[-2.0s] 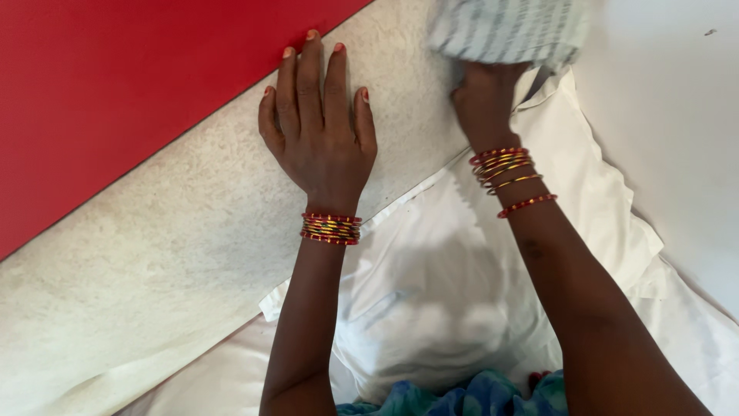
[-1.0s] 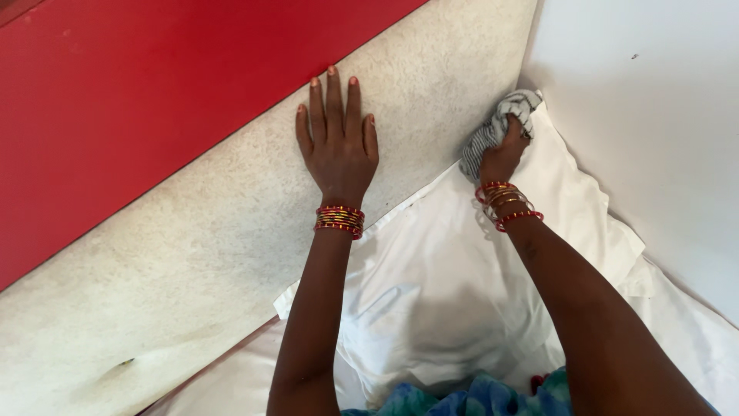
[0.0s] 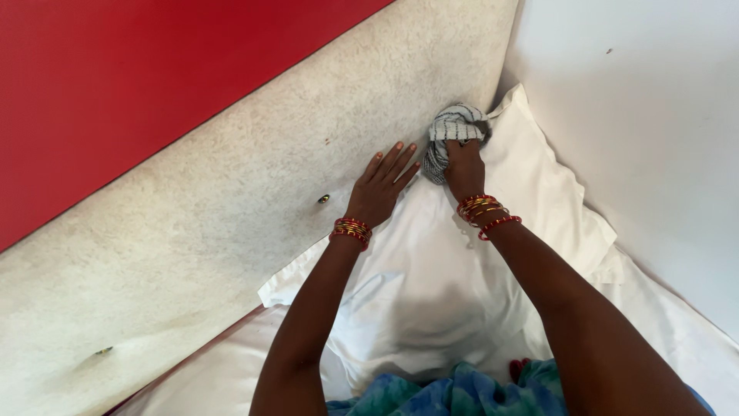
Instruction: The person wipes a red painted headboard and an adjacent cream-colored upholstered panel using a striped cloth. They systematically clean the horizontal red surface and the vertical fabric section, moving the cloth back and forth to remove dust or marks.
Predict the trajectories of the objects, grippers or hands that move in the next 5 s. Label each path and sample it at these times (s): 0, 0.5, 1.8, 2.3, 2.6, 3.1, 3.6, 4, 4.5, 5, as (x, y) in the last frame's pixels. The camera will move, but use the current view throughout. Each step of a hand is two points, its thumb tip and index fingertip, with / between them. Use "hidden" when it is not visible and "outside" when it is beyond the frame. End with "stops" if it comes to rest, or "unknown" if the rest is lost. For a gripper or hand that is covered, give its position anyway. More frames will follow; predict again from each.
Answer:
striped grey and white cloth: (455, 133) (440, 66) (413, 103) (397, 73) (369, 49) (432, 126) (430, 67) (426, 47) (463, 121) (508, 39)
left hand: (394, 182)/(417, 159) (420, 153)/(407, 111) (405, 165)/(399, 128) (341, 126)/(345, 96) (335, 105)/(333, 47) (411, 160)/(431, 140) (389, 108)/(403, 58) (389, 81)/(380, 30) (428, 154)/(445, 117) (388, 66)/(380, 28)
right hand: (451, 164)/(446, 140) (427, 101)/(473, 54) (408, 145)/(416, 104) (450, 109)/(442, 41) (420, 122)/(407, 51) (460, 134)/(458, 124) (462, 68)/(454, 28) (418, 95)/(409, 47) (453, 141)/(460, 114) (492, 81)/(493, 43)

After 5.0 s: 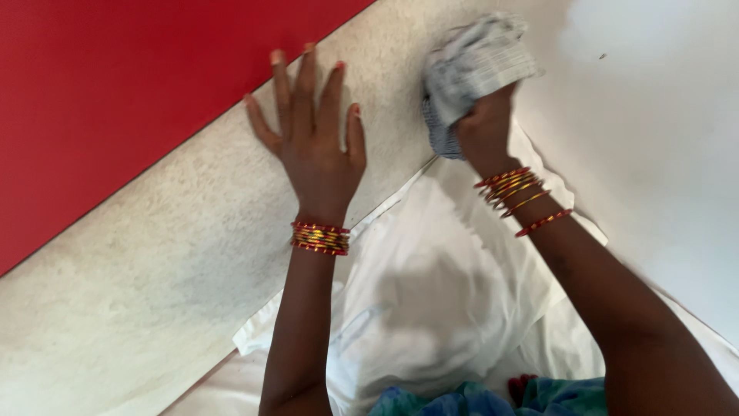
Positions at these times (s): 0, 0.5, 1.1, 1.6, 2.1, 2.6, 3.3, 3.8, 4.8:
striped grey and white cloth: (473, 69) (500, 19) (493, 49) (474, 130) (439, 172) (393, 209) (357, 169) (272, 274) (132, 312)
left hand: (356, 103)/(346, 65) (356, 99)/(350, 74) (355, 96)/(352, 76) (355, 96)/(348, 69) (363, 122)/(355, 86) (362, 213)/(375, 181) (219, 287)/(207, 257) (272, 337)/(239, 296) (133, 308)/(152, 289)
right hand: (460, 109)/(460, 73) (452, 50)/(439, 17) (503, 46)/outside (476, 133)/(497, 101) (441, 183)/(453, 153) (404, 224)/(396, 206) (357, 166)/(383, 130) (259, 268)/(255, 239) (267, 196)/(277, 214)

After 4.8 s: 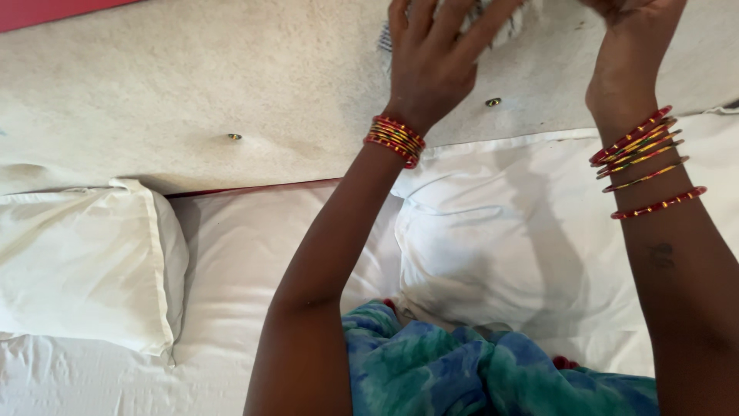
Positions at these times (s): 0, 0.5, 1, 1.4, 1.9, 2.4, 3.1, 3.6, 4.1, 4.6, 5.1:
striped grey and white cloth: (473, 21) (469, 45) (441, 127) (403, 80) (414, 106) (419, 155) (394, 169) (392, 196) (361, 193) (366, 195) (359, 188)
left hand: (467, 23)/(514, 0) (484, 104)/(503, 86) (439, 168)/(446, 161) (400, 112)/(419, 103) (419, 143)/(437, 126) (410, 175)/(430, 163) (407, 184)/(412, 182) (391, 215)/(404, 207) (375, 209)/(382, 200) (374, 208)/(381, 196) (353, 224)/(354, 189)
right hand: outside/(616, 13) (545, 74)/(530, 51) (534, 69)/(515, 70) (536, 75)/(505, 41) (531, 86)/(507, 28) (536, 91)/(505, 32) (495, 146)/(450, 122) (486, 162)/(445, 133) (525, 165)/(483, 126) (578, 130)/(565, 82) (645, 222)/(536, 129)

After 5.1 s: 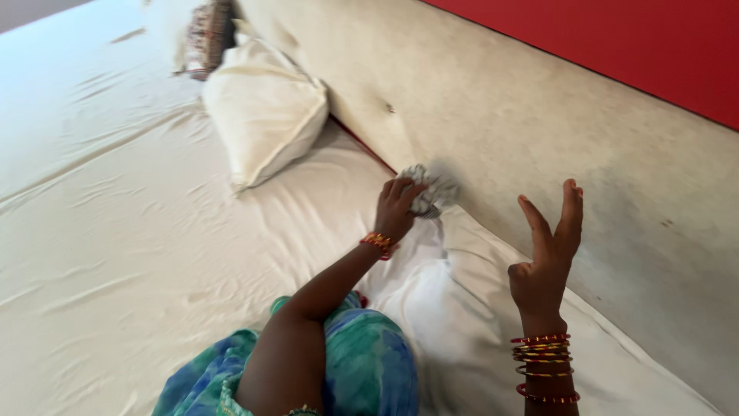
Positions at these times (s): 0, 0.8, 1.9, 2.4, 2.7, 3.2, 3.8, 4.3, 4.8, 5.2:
striped grey and white cloth: (427, 188) (486, 92) (430, 107) (387, 98) (351, 79) (326, 73) (351, 74) (377, 85) stops
left hand: (406, 205)/(424, 185) (489, 113)/(508, 82) (430, 137)/(423, 99) (392, 112)/(380, 93) (357, 85)/(340, 64) (334, 89)/(320, 64) (354, 95)/(344, 69) (393, 101)/(389, 89) (415, 102)/(391, 86) (402, 99)/(385, 81)
right hand: (511, 259)/(520, 196) (517, 226)/(513, 169) (518, 136)/(507, 90) (496, 148)/(482, 97) unknown

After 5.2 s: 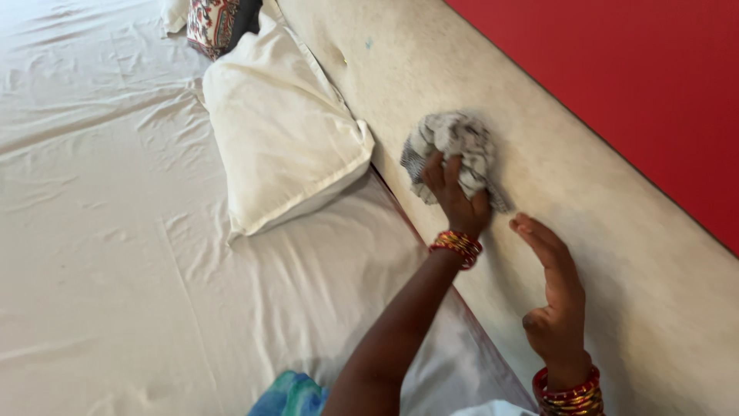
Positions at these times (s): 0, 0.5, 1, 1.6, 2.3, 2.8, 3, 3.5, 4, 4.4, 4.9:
striped grey and white cloth: (453, 153) (548, 141) (632, 165) (633, 156) (630, 179) (638, 207) (583, 180) (553, 148) (610, 204) (460, 120) (456, 200)
left hand: (480, 183)/(463, 153) (562, 165)/(578, 122) (660, 203)/(706, 151) (670, 195)/(725, 132) (650, 251)/(675, 188) (636, 249)/(675, 213) (581, 214)/(610, 173) (540, 176)/(566, 120) (619, 237)/(660, 230) (447, 148)/(470, 99) (460, 210)/(437, 175)
right hand: (530, 308)/(516, 225) outside/(560, 346) outside outside/(556, 411) (662, 303)/(634, 217) (698, 337)/(627, 253) (669, 355)/(594, 260) (696, 354)/(618, 269) (700, 348)/(620, 276) (712, 343)/(618, 275) (713, 337)/(619, 273)

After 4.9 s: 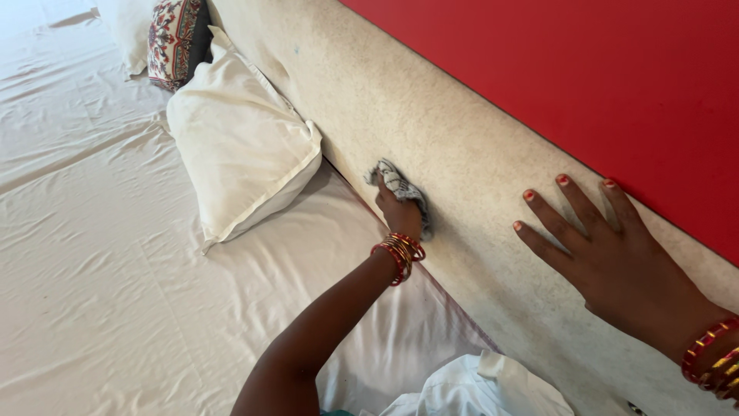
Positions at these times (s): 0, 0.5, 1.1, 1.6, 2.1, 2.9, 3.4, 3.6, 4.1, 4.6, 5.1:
striped grey and white cloth: (401, 191) (423, 214) (467, 152) (439, 116) (472, 148) (438, 101) (568, 150) (602, 134) (461, 94) (696, 157) (506, 90)
left hand: (405, 199)/(379, 171) (435, 224)/(408, 185) (501, 188)/(493, 133) (441, 130)/(442, 82) (485, 172)/(507, 137) (448, 123)/(445, 70) (625, 208)/(651, 164) (624, 192)/(674, 139) (475, 78)/(447, 30) (699, 230)/outside (524, 84)/(500, 29)
right hand: (598, 257)/(520, 220) (603, 269)/(527, 238) (590, 282)/(526, 247) (596, 276)/(535, 250) (595, 278)/(511, 238) (573, 279)/(495, 240) (677, 181)/(654, 118) outside outside outside outside

